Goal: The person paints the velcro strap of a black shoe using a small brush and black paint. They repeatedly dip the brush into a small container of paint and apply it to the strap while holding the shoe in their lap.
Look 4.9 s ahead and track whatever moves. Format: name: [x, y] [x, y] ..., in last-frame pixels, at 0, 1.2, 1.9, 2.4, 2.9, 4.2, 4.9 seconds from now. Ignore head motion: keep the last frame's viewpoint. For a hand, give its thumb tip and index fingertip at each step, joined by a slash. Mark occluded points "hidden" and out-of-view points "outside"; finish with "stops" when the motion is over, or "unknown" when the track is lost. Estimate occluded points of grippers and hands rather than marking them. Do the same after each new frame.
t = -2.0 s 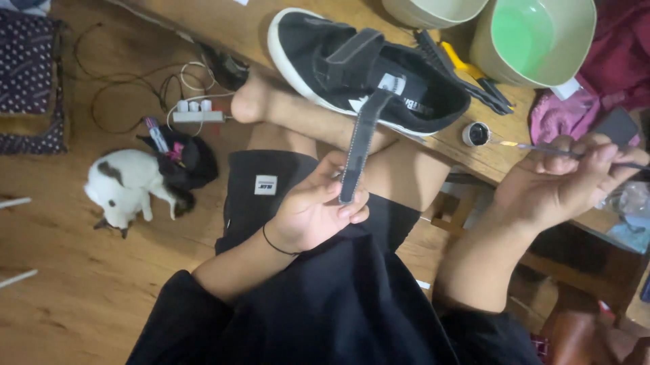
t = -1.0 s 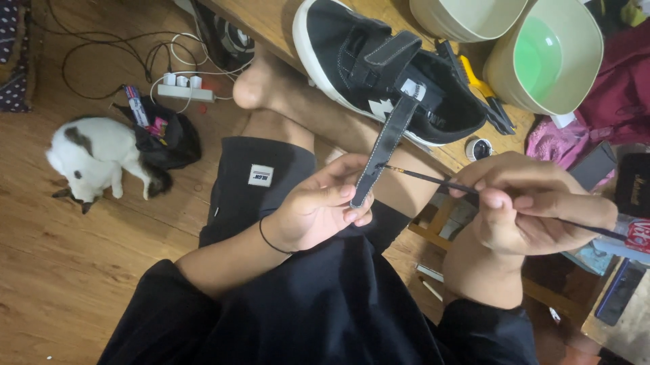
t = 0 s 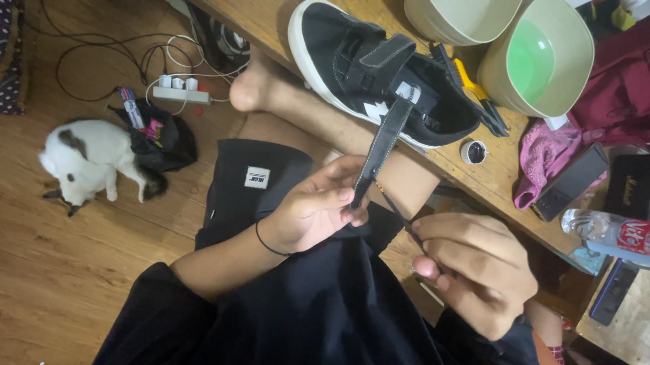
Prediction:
thin black paintbrush: [418, 240] [417, 243] [433, 237] [566, 219] [535, 193] [558, 224] [454, 237]
black velcro-strap shoe: [384, 79] [385, 79] [386, 78] [397, 81] [407, 80] [394, 86] [391, 85]
right hand: [415, 262]/[450, 278] [431, 274]/[433, 258] [439, 258]/[465, 276] [612, 240]/[636, 259] [546, 187]/[549, 203] [587, 227]/[616, 235] [469, 248]/[494, 269]

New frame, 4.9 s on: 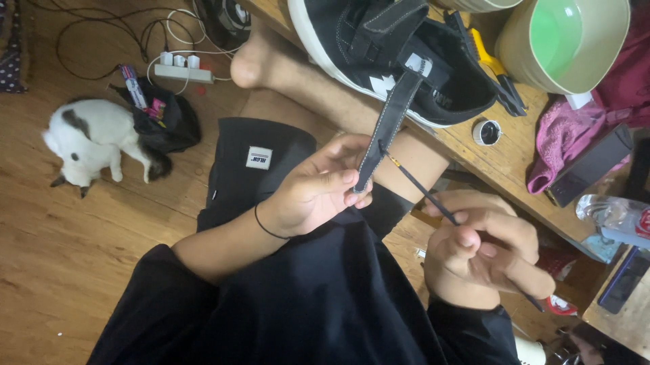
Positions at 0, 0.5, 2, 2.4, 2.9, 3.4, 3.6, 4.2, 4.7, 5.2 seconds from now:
thin black paintbrush: [455, 222] [454, 230] [479, 221] [480, 198] [471, 201] [441, 230] [448, 226] [454, 232] [571, 176] [549, 160]
black velcro-strap shoe: [392, 55] [390, 54] [394, 51] [395, 50] [395, 49] [393, 49] [393, 49] [392, 49] [402, 55] [407, 51]
right hand: [470, 234]/[497, 257] [468, 245]/[498, 268] [504, 231]/[554, 258] [488, 197]/[530, 220] [484, 205]/[527, 233] [446, 237]/[474, 256] [445, 234]/[480, 262] [478, 258]/[485, 250] [597, 175]/[608, 185] [563, 151]/[564, 167]

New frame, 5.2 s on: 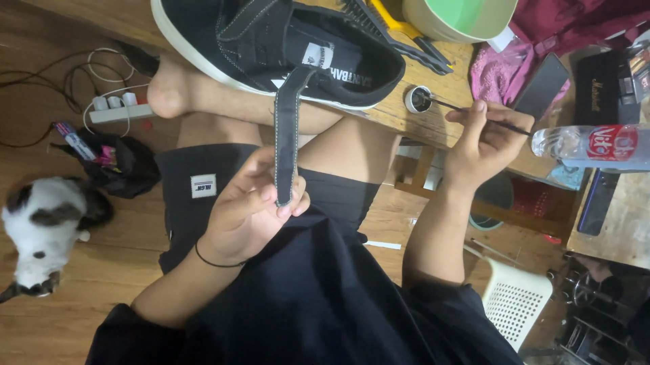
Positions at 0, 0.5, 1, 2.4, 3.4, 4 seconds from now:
thin black paintbrush: [475, 115] [504, 117] [459, 114] [379, 117] [386, 121] [388, 117]
black velcro-strap shoe: [280, 49] [276, 51] [267, 56] [256, 65] stops
right hand: [485, 102]/[490, 118] [529, 112]/[534, 129] [505, 80]/[505, 81] [389, 95]/[418, 88] [395, 101]/[424, 92] [396, 103]/[428, 94]

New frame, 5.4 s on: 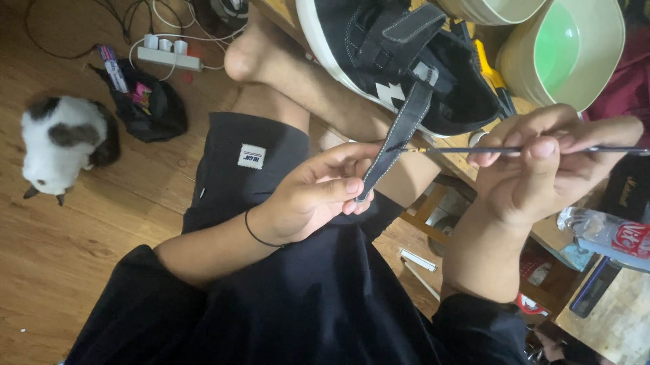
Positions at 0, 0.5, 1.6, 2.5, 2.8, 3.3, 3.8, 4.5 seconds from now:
thin black paintbrush: [516, 149] [518, 149] [520, 156] [518, 163] [512, 168] [500, 209] [574, 218] [541, 189]
black velcro-strap shoe: [399, 65] [400, 63] [401, 63] [401, 62] [401, 60] [401, 61] [402, 62] [427, 61]
left hand: [362, 187]/[389, 150] [361, 189]/[390, 149] [361, 189]/[389, 150] [359, 188]/[387, 150] [358, 189]/[386, 152] [359, 189]/[388, 152] [356, 190]/[382, 153] [358, 186]/[386, 166]
right hand: [540, 144]/[564, 144] [540, 144]/[567, 145] [540, 150]/[566, 154] [541, 149]/[565, 157] [534, 166]/[587, 173] [518, 220]/[530, 220] [577, 223]/[627, 241] [548, 191]/[563, 205]

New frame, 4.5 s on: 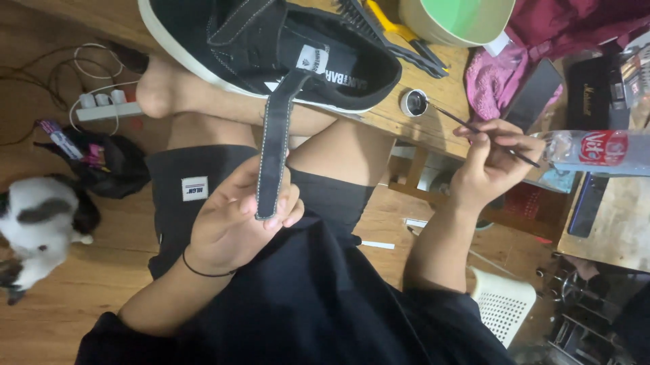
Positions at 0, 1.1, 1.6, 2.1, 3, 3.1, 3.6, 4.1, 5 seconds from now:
thin black paintbrush: [477, 133] [514, 122] [424, 86] [367, 63] [371, 59] [374, 64] [374, 67] [377, 73] [373, 86]
black velcro-strap shoe: [274, 53] [263, 58] stops
left hand: [253, 203]/[282, 170] [264, 201]/[275, 154] [255, 196]/[280, 155] stops
right hand: [486, 132]/[503, 143] [541, 125]/[542, 127] [473, 53]/[467, 54] [368, 43]/[388, 16] [377, 37]/[397, 11] [382, 39]/[400, 14] [384, 43]/[402, 17] [389, 51]/[408, 26] [381, 63]/[406, 38]

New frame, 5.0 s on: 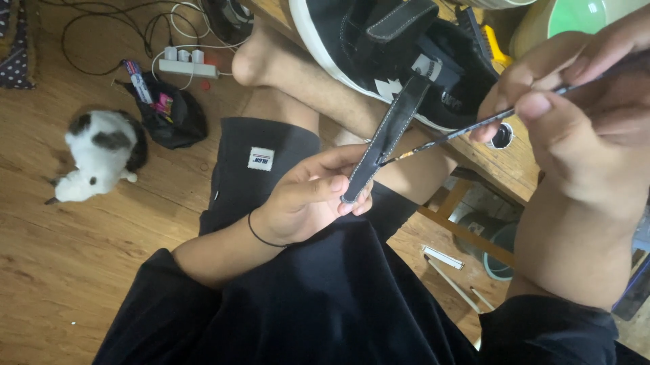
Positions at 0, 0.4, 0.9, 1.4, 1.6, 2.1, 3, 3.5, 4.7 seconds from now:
thin black paintbrush: [513, 111] [517, 113] [511, 115] [510, 110] [515, 115] [508, 121] [498, 116] stops
right hand: [528, 91]/[574, 74] [537, 93]/[580, 75] [526, 96]/[572, 78] [522, 92]/[573, 75] [528, 95]/[578, 79] [517, 106]/[571, 83] [498, 101]/[548, 81] [492, 103]/[547, 88] [500, 98]/[556, 85]

